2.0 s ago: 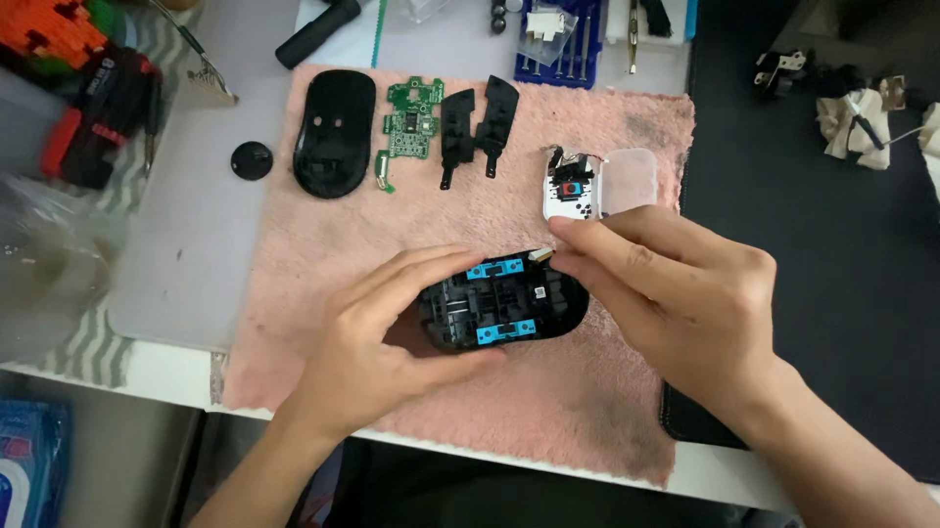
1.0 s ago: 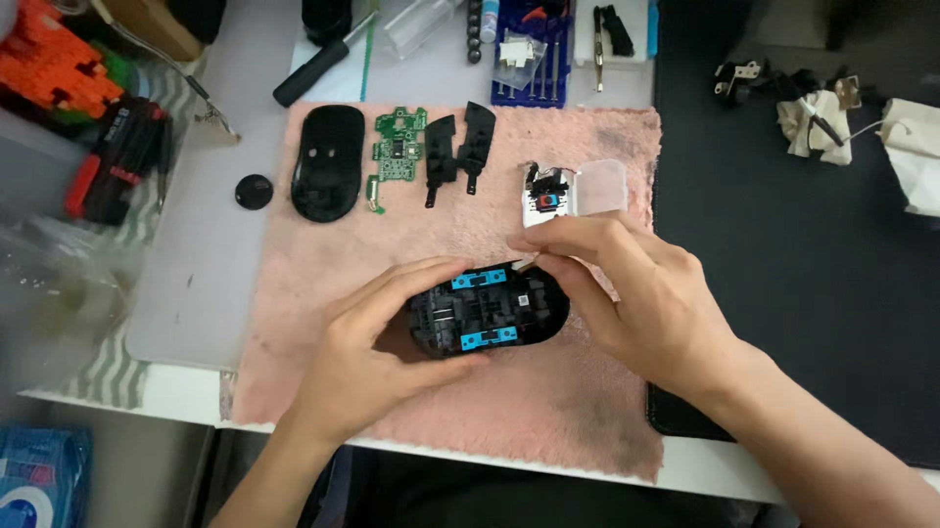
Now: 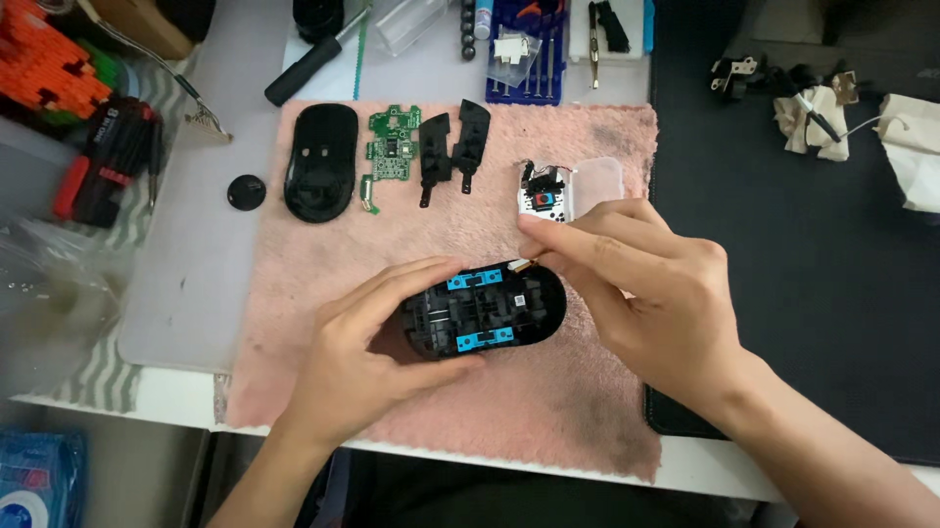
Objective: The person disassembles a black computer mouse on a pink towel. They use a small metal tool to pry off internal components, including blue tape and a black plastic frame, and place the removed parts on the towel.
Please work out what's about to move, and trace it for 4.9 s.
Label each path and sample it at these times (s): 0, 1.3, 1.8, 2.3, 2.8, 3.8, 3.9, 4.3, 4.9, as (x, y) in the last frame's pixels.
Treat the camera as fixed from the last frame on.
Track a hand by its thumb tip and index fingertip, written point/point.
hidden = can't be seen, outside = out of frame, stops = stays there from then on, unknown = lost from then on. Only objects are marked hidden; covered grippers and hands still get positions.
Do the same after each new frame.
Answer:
small metal precision screwdriver: (539, 258) (544, 254) (542, 253) (553, 272) (565, 292) (568, 294) (568, 296) (566, 298) (563, 305)
left hand: (479, 363)/(459, 266) (476, 368)/(443, 248) (478, 367)/(440, 247) (477, 366)/(439, 245) (474, 366)/(440, 250) (478, 369)/(442, 254) stops
right hand: (550, 252)/(533, 225) (545, 257)/(539, 242) (545, 257)/(539, 242) (560, 254)/(530, 235) (552, 312)/(560, 288) (552, 311)/(558, 290) (551, 314)/(562, 291) (560, 317)/(553, 302) (567, 317)/(530, 310)

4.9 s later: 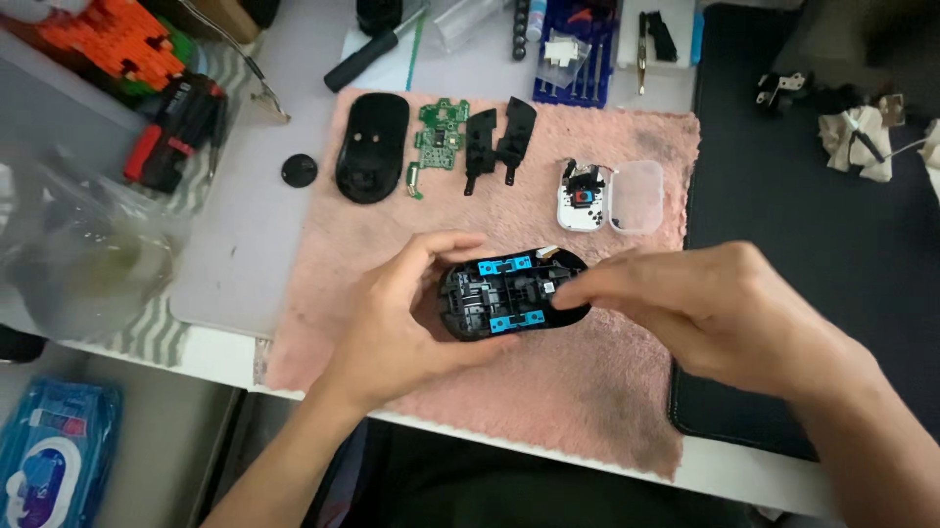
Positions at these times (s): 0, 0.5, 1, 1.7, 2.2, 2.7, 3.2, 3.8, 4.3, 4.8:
small metal precision screwdriver: (602, 291) (600, 296) (610, 286) (625, 272) (577, 318) (565, 324) hidden hidden hidden (542, 313)
right hand: (605, 304)/(569, 295) (576, 322)/(565, 262) (615, 284)/(580, 235) (599, 293)/(609, 267) (556, 333)/(553, 313) (544, 333)/(542, 321) (532, 335)/(512, 330) (526, 327)/(523, 306) (527, 325)/(521, 311) (529, 327)/(530, 296)

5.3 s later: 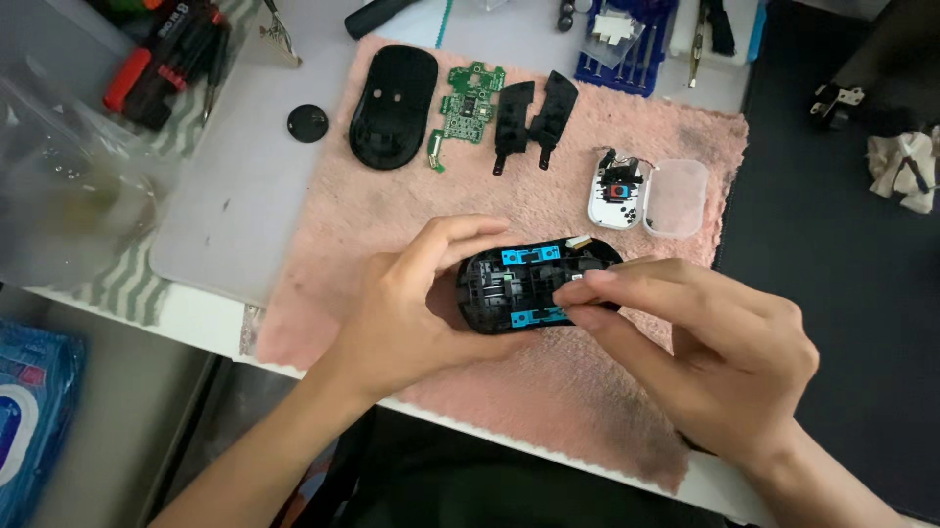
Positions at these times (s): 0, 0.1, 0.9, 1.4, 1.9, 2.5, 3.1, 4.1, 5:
black mouse body with blue inner parts: (540, 285) (541, 286) (542, 285) (539, 283) (536, 283) (544, 296) (553, 315) stops
small metal precision screwdriver: hidden hidden hidden hidden hidden (648, 267) (639, 289) (608, 291) (578, 279)
left hand: (533, 347)/(505, 224) (533, 347)/(504, 226) (529, 343)/(505, 230) (534, 347)/(502, 226) (528, 346)/(503, 227) (526, 338)/(524, 248) (531, 371)/(530, 258) (530, 365)/(532, 262) (533, 372)/(526, 242)
right hand: (575, 314)/(594, 284) (578, 311)/(601, 278) (562, 339)/(550, 314) (575, 340)/(565, 325) (588, 331)/(595, 314) (642, 253)/(669, 246) (616, 276)/(640, 270) (574, 287)/(593, 280) (549, 280)/(571, 253)

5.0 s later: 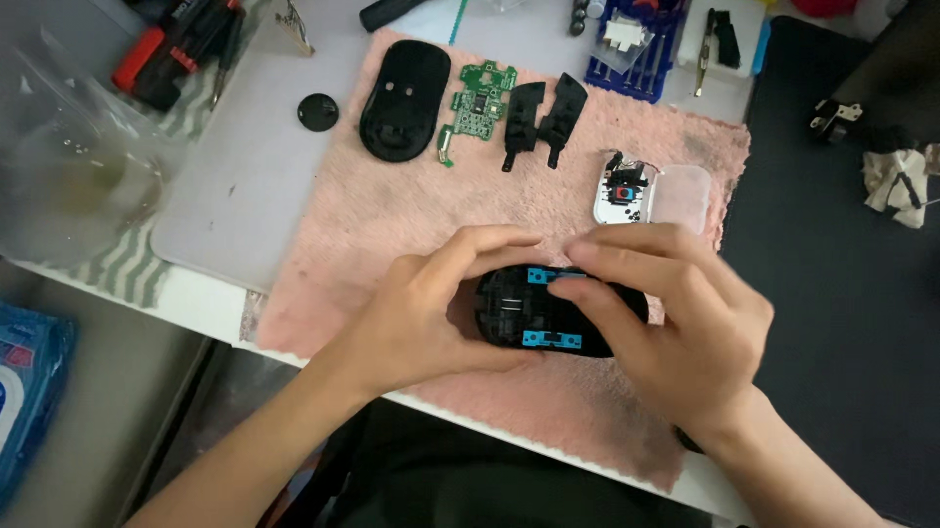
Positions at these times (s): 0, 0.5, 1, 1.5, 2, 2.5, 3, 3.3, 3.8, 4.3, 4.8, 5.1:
black mouse body with blue inner parts: (560, 309) (561, 311) (561, 311) (561, 309) (561, 308) (561, 308) (562, 305) (564, 314) (564, 318) (566, 318) (570, 319) (575, 322)
small metal precision screwdriver: (587, 273) (571, 267) (597, 261) (604, 268) (618, 274) (628, 256) (663, 262) (618, 292) (605, 291) (602, 285) (585, 279) (575, 276)
left hand: (536, 365)/(535, 236) (537, 362)/(535, 239) (535, 364)/(534, 241) (535, 362)/(536, 241) (536, 365)/(536, 248) (542, 355)/(545, 263) (540, 362)/(546, 246) (541, 375)/(537, 240) (541, 383)/(526, 237) (540, 383)/(525, 238) (535, 377)/(527, 243) (536, 377)/(527, 234)
right hand: (558, 273)/(582, 247) (597, 265)/(573, 240) (597, 259)/(602, 224) (608, 260)/(623, 220) (601, 273)/(638, 261) (611, 257)/(634, 239) (631, 262)/(672, 246) (596, 298)/(634, 282) (581, 293)/(607, 280) (581, 282)/(610, 269) (552, 282)/(567, 267) (571, 267)/(554, 247)

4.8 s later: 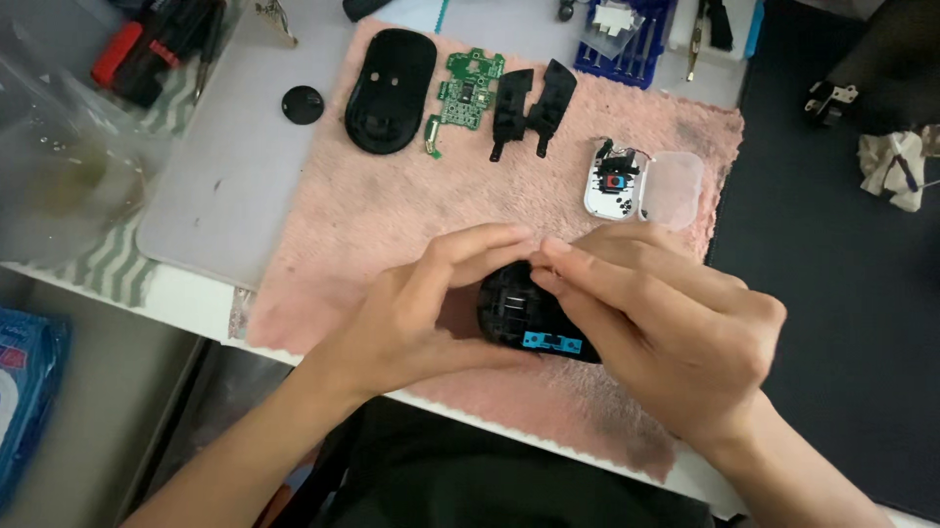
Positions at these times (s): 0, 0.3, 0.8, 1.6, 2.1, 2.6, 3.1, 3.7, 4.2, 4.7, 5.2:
small metal precision screwdriver: (573, 269) (562, 265) (545, 260) hidden hidden hidden hidden (556, 260) (592, 255) (630, 249) (669, 243)
right hand: (538, 271)/(553, 256) (558, 256)/(540, 236) (538, 267)/(554, 251) (568, 253)/(560, 225) (590, 249)/(567, 218) (573, 257)/(556, 228) (555, 257)/(557, 236) (558, 259)/(566, 236) (553, 258)/(551, 237) (572, 259)/(563, 229) (648, 253)/(690, 172)

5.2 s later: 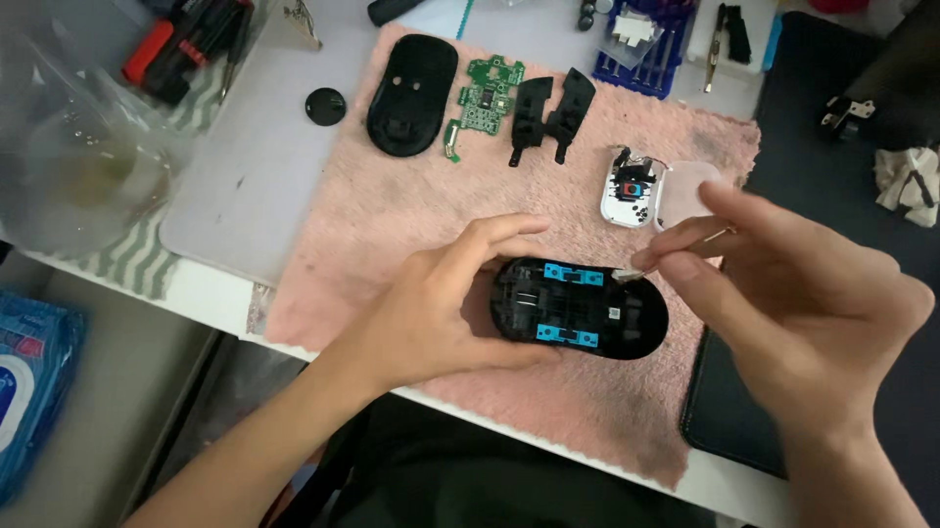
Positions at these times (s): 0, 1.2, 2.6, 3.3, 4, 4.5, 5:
small metal precision screwdriver: (687, 249) (666, 278) (575, 338) hidden hidden hidden hidden
left hand: (551, 361)/(542, 221) (552, 360)/(555, 249) (546, 365)/(549, 248) (544, 357)/(533, 259) stops
right hand: (665, 259)/(711, 180) (625, 288)/(660, 267) (554, 347)/(549, 330) (559, 341)/(507, 340) (543, 342)/(514, 335) (558, 341)/(513, 319) (569, 325)/(559, 280)

